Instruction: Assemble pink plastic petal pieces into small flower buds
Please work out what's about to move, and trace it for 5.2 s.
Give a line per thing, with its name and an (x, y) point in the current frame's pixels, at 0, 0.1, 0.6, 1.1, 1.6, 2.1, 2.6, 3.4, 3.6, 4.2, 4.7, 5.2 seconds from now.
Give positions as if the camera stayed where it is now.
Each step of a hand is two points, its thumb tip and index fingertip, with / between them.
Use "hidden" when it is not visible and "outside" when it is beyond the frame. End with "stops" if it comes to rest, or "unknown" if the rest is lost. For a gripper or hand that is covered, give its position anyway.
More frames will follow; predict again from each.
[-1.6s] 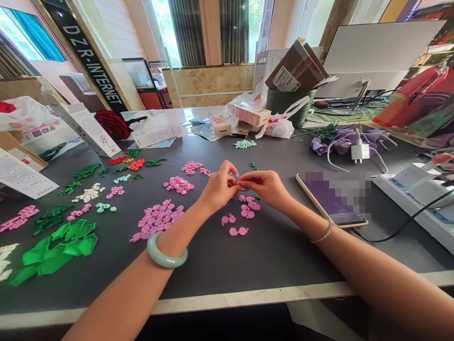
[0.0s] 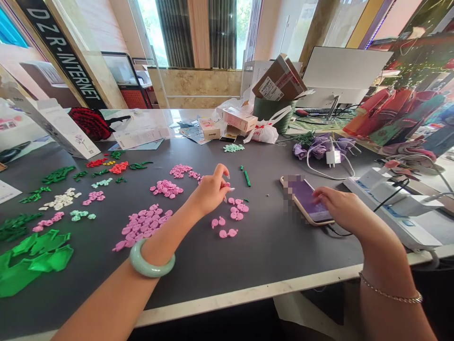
small pink petal bud: (226, 185) (226, 185) (227, 185) (227, 187) (226, 189) (226, 186) (187, 155) (157, 152) (173, 153) (205, 178) (219, 188) (222, 192)
small pink petal piece: hidden hidden hidden hidden hidden hidden hidden hidden (189, 168) (212, 178) (226, 191) (229, 194)
left hand: (229, 188)/(229, 181) (229, 188)/(229, 181) (229, 189)/(230, 183) (230, 190)/(232, 190) (231, 193)/(228, 193) (231, 189)/(228, 190) (197, 155)/(190, 156) (172, 147)/(164, 149) (183, 154)/(180, 152) (213, 182)/(206, 174) (225, 200)/(219, 185) (229, 204)/(222, 188)
right hand: (322, 195)/(313, 199) (320, 196)/(311, 199) (322, 198)/(313, 200) (321, 198)/(313, 201) (345, 183)/(333, 185) (310, 181)/(300, 182) (219, 176)/(215, 178) (191, 178)/(191, 178) (195, 173)/(194, 176) (213, 178)/(216, 176) (226, 195)/(228, 194) (229, 196)/(229, 194)

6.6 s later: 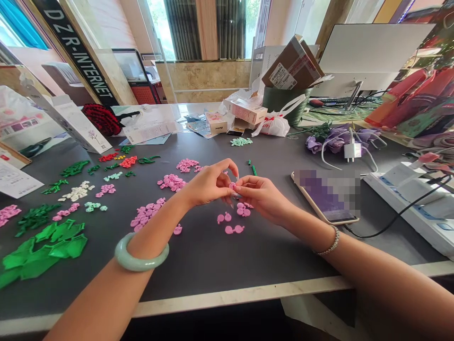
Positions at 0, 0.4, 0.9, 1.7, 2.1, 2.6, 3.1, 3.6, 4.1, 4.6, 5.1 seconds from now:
small pink petal bud: (233, 186) (234, 184) (237, 182) (237, 180) (239, 181) (239, 179) (240, 181) (239, 180) (242, 178) (240, 189) (239, 193)
small pink petal piece: (236, 187) (236, 185) (238, 183) (239, 181) (240, 182) (241, 180) (240, 182) (240, 181) (243, 179) (241, 190) (240, 194)
left hand: (237, 192)/(236, 180) (239, 191)/(238, 187) (241, 189)/(241, 186) (241, 185)/(243, 180) (244, 186)/(241, 183) (244, 185)/(241, 180) (242, 184)/(238, 176) (242, 182)/(239, 175) (243, 185)/(236, 179) (241, 191)/(233, 196) (240, 195)/(232, 202)
right hand: (233, 187)/(237, 191) (236, 185)/(241, 192) (238, 184)/(240, 186) (241, 180)/(246, 186) (241, 180)/(248, 186) (242, 180)/(242, 182) (241, 182)/(241, 183) (240, 180)/(238, 183) (242, 180)/(241, 179) (242, 190)/(240, 187) (238, 194)/(242, 192)

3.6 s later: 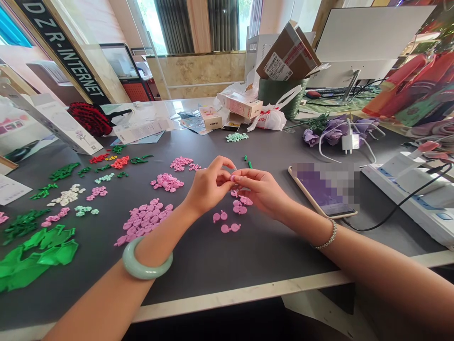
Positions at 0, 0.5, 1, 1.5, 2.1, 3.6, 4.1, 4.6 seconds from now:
small pink petal bud: (233, 177) (236, 175) (235, 187) (234, 191) stops
small pink petal piece: (233, 178) (237, 176) (235, 188) (234, 192) (234, 190) (232, 190) hidden hidden
left hand: (236, 179)/(233, 172) (237, 182)/(231, 176) (236, 189)/(228, 194) (234, 193)/(227, 201) (233, 193)/(226, 198) (234, 192)/(221, 196) (232, 194)/(220, 200) (233, 194)/(223, 199)
right hand: (233, 178)/(232, 180) (236, 177)/(235, 177) (236, 188)/(234, 184) (233, 192)/(236, 190) (234, 188)/(234, 186) (232, 193)/(236, 190) stops

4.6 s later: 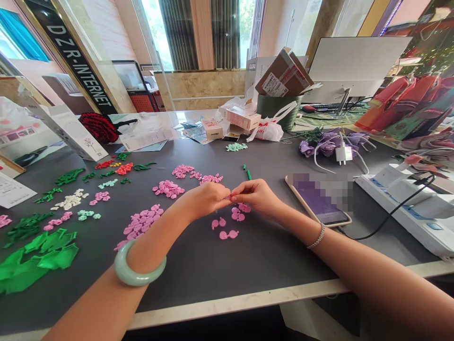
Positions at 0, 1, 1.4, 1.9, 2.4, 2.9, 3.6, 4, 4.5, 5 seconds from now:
left hand: (232, 201)/(223, 206) (228, 198)/(224, 203) (229, 200)/(225, 207) (230, 197)/(226, 204) (230, 196)/(227, 204) (234, 193)/(226, 204) (233, 194)/(223, 202) (231, 196)/(221, 202) (230, 199)/(215, 196) (174, 172)/(173, 171)
right hand: (231, 201)/(233, 198) (232, 197)/(231, 196) (230, 199)/(231, 197) (231, 196)/(231, 195) (231, 197)/(230, 195) (232, 193)/(231, 194) (231, 198)/(230, 196) (230, 200)/(234, 197) (235, 191)/(237, 191) (241, 191)/(241, 194)

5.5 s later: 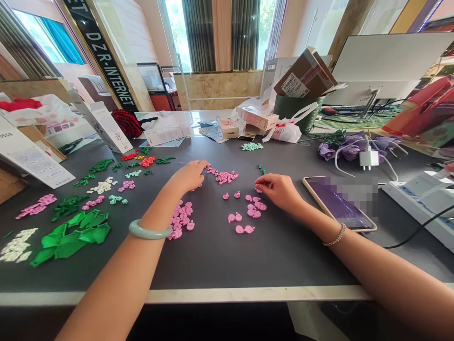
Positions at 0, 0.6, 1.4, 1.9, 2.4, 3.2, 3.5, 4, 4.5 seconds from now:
left hand: (199, 174)/(209, 167) (204, 172)/(211, 169) (200, 172)/(210, 173) (201, 173)/(209, 178) (202, 176)/(209, 180) (213, 178)/(211, 172) (212, 178)/(211, 172) (217, 178)/(210, 171) (217, 176)/(210, 175)

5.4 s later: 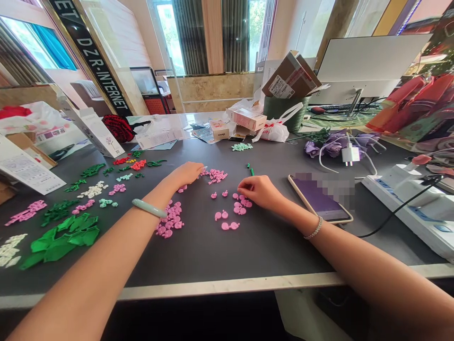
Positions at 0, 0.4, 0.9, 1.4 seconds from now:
left hand: (206, 176)/(200, 174) (206, 168)/(195, 171) (182, 163)/(178, 167) (165, 171)/(164, 169)
right hand: (241, 191)/(239, 194) (241, 191)/(238, 194) (241, 189)/(240, 193) (205, 172)/(205, 168)

